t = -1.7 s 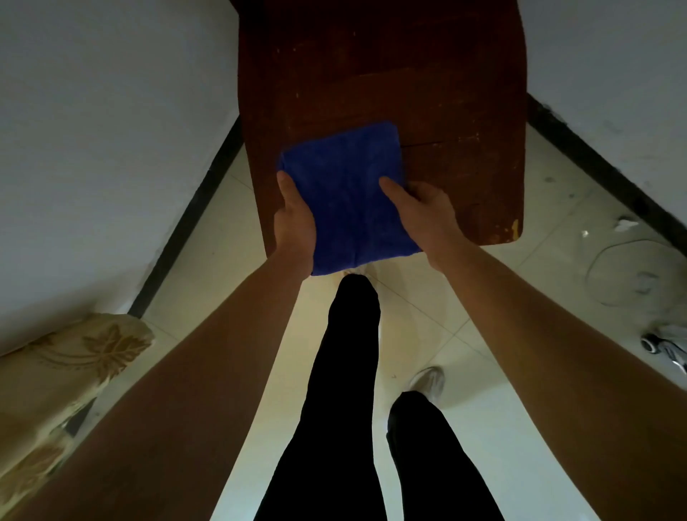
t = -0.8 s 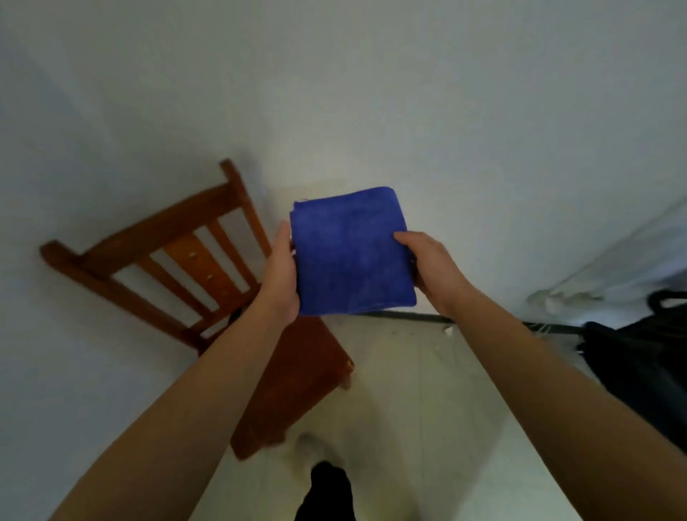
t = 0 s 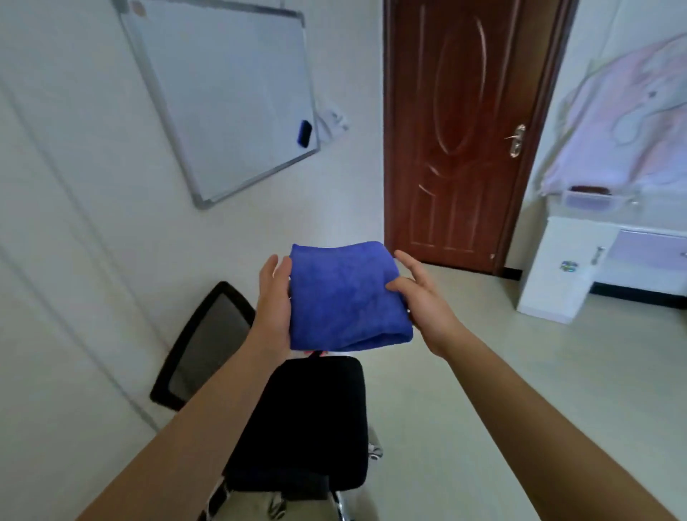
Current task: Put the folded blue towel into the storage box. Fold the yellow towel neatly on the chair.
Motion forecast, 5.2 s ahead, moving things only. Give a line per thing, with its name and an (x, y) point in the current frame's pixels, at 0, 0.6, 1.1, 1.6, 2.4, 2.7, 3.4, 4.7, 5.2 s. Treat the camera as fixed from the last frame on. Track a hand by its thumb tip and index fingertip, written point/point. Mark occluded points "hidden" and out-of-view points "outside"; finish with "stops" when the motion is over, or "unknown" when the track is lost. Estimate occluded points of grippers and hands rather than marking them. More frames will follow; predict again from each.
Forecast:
blue towel: (346, 298) (603, 187) (620, 149) (592, 157) (594, 181) (591, 191) (591, 185) hidden hidden
left hand: (294, 254)/(304, 259) (576, 168)/(579, 160) (600, 138)/(602, 131) (576, 151)/(579, 146) (581, 179)/(580, 175) (577, 189)/(576, 188) (590, 185)/(584, 183) outside unknown
right hand: (388, 284)/(389, 253) (644, 181)/(634, 163) (652, 143)/(644, 133) (613, 148)/(609, 143) (612, 181)/(607, 179) (606, 189)/(603, 189) (600, 182)/(609, 181) outside unknown

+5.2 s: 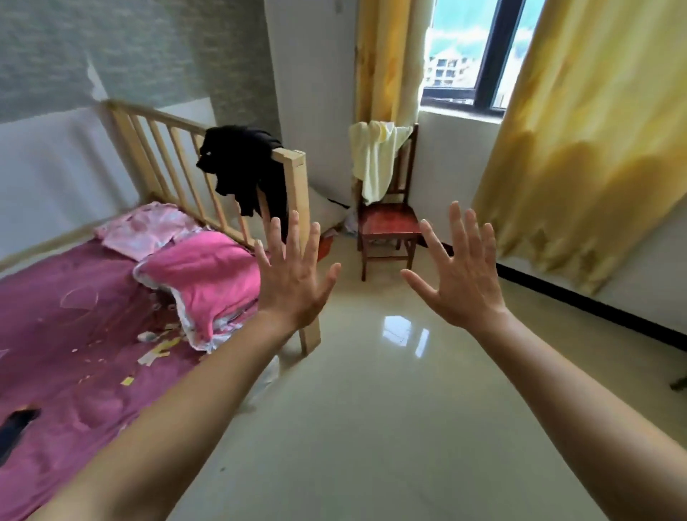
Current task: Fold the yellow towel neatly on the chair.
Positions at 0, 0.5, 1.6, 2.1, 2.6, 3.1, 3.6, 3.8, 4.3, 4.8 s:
yellow striped towel: (375, 155) (375, 155) (375, 155) (375, 155) (387, 146) (393, 142) (408, 183) (415, 183) (425, 152) (420, 145)
left hand: (336, 264)/(312, 223) (413, 179)/(400, 159) (384, 129)/(375, 120) (386, 137)/(373, 131) (381, 123)/(381, 125) (376, 133)/(375, 137) (369, 150)/(369, 155) (375, 134)/(376, 139) (380, 101)/(380, 104) (392, 153)/(393, 165)
right hand: (408, 271)/(429, 221) (455, 183)/(472, 160) (418, 129)/(425, 118) (396, 148)/(403, 152) (405, 132)/(404, 135) (413, 140)/(411, 147) (438, 143)/(438, 151) (441, 126)/(438, 136) (461, 90)/(458, 97) (441, 110)/(437, 111)

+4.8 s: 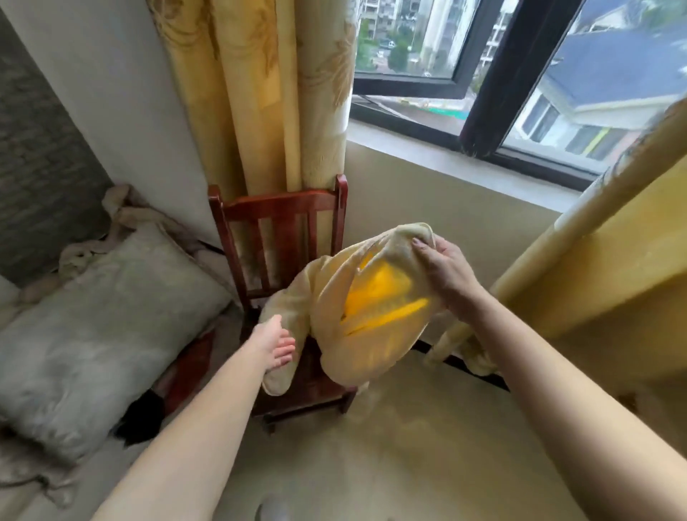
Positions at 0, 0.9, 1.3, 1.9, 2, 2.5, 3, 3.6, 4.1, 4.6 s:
yellow striped towel: (354, 306) (326, 341) (317, 357) (315, 375) (315, 375) (329, 362) (312, 290) (320, 285) (319, 290) (332, 290)
left hand: (281, 315)/(288, 335) (282, 315)/(286, 313) (284, 354)/(285, 360) (304, 387)/(299, 378) (301, 388)/(302, 379) (253, 347)/(256, 341) (150, 206)/(159, 212) (216, 237)/(196, 229) (172, 244)/(172, 254) (206, 261)/(200, 242)
right hand: (414, 241)/(401, 242) (388, 331)/(383, 340) (366, 339)/(373, 334) (345, 387)/(347, 386) (344, 380)/(344, 380) (357, 304)/(368, 303) (456, 199)/(446, 190) (407, 200)/(411, 175) (466, 211)/(454, 203) (459, 217)/(456, 202)

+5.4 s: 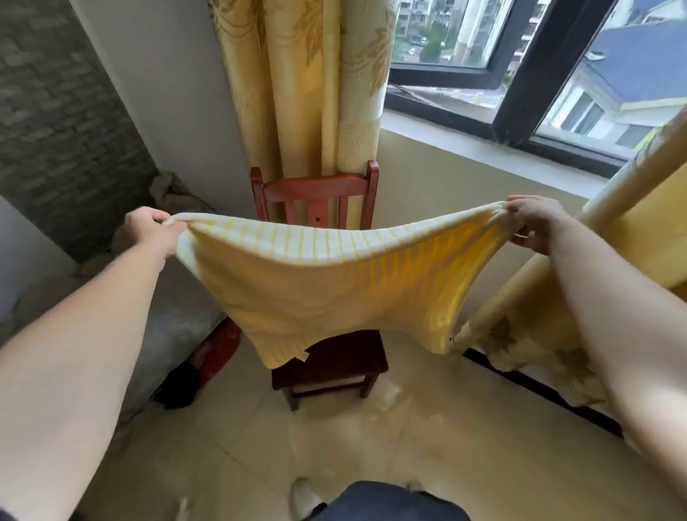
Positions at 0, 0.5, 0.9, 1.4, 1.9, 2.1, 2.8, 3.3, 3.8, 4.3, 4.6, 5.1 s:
yellow striped towel: (338, 281) (388, 364) (437, 395) (379, 311) (331, 234) (339, 233) (365, 350) (376, 379) (371, 336) (333, 255) (329, 210) (347, 290)
left hand: (184, 223)/(170, 220) (210, 273)/(186, 275) (181, 348)/(192, 361) (154, 240)/(167, 239) (123, 188)/(111, 194) (135, 211)/(131, 220) (211, 341)/(222, 341) (215, 295)/(205, 291) (174, 318)/(165, 300) (146, 195)/(144, 195) (112, 169)/(108, 163) (163, 347)/(159, 340)
right hand: (504, 215)/(500, 205) (553, 260)/(542, 240) (597, 270)/(606, 269) (534, 200)/(534, 205) (503, 167)/(501, 177) (505, 179)/(496, 188) (504, 301)/(486, 292) (494, 266)/(486, 271) (522, 262)/(526, 245) (497, 158)/(500, 165) (505, 132)/(508, 138) (506, 276)/(499, 279)

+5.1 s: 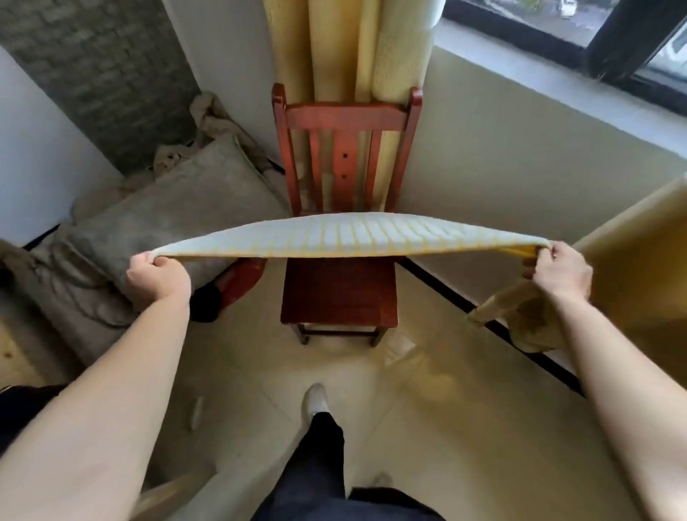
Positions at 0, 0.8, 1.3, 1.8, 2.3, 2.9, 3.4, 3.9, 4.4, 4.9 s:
yellow striped towel: (349, 234) (338, 293) (336, 271) (344, 268) (341, 268) (341, 268) (357, 267) (375, 260) (342, 271) (335, 274)
left hand: (153, 264)/(154, 256) (222, 314)/(216, 313) (253, 246)/(252, 245) (275, 233)/(252, 235) (326, 254)/(316, 240) (368, 293)/(360, 276) (374, 299)/(363, 278) (347, 274)/(346, 280) (326, 282)/(334, 294) (366, 304)/(352, 310)
right hand: (549, 247)/(540, 250) (466, 313)/(469, 309) (430, 246)/(448, 245) (420, 237)/(434, 236) (367, 248)/(385, 238) (411, 300)/(401, 319) (425, 295)/(425, 293) (430, 261)/(440, 257) (360, 307)/(356, 301) (367, 256)/(358, 248)

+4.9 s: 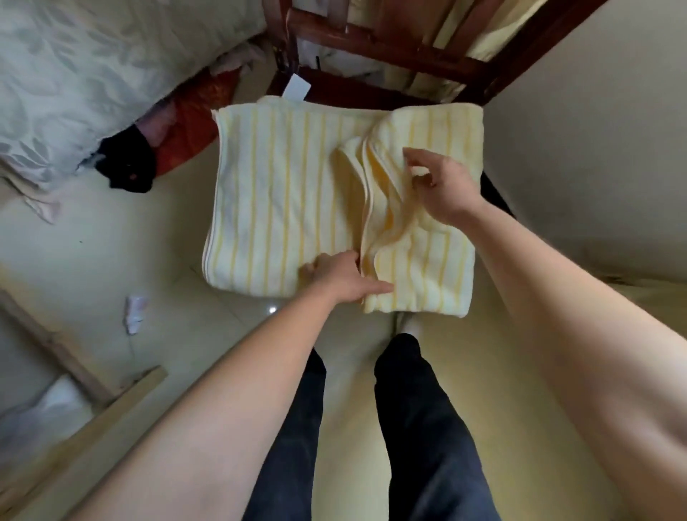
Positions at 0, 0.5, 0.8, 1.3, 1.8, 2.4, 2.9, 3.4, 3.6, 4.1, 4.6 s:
yellow striped towel: (346, 206) (344, 201) (330, 194) (330, 199) (399, 199) (379, 190) (380, 211) (404, 198) (406, 202) (352, 188) (307, 199)
left hand: (394, 282)/(363, 271) (351, 266)/(343, 259) (278, 224)/(284, 225) (263, 255)/(249, 256) (359, 260)/(345, 251) (296, 269)/(297, 266) (301, 222)/(286, 239) (329, 202)/(284, 170) (356, 227)/(345, 188) (265, 217)/(256, 211) (265, 154)/(216, 141)
right hand: (423, 179)/(407, 150) (384, 179)/(368, 171) (339, 129)/(312, 93) (406, 170)/(416, 189) (469, 169)/(493, 88) (320, 161)/(286, 113) (454, 183)/(499, 186) (485, 184)/(473, 228) (472, 229)/(475, 231) (355, 208)/(398, 139) (311, 259)/(284, 255)

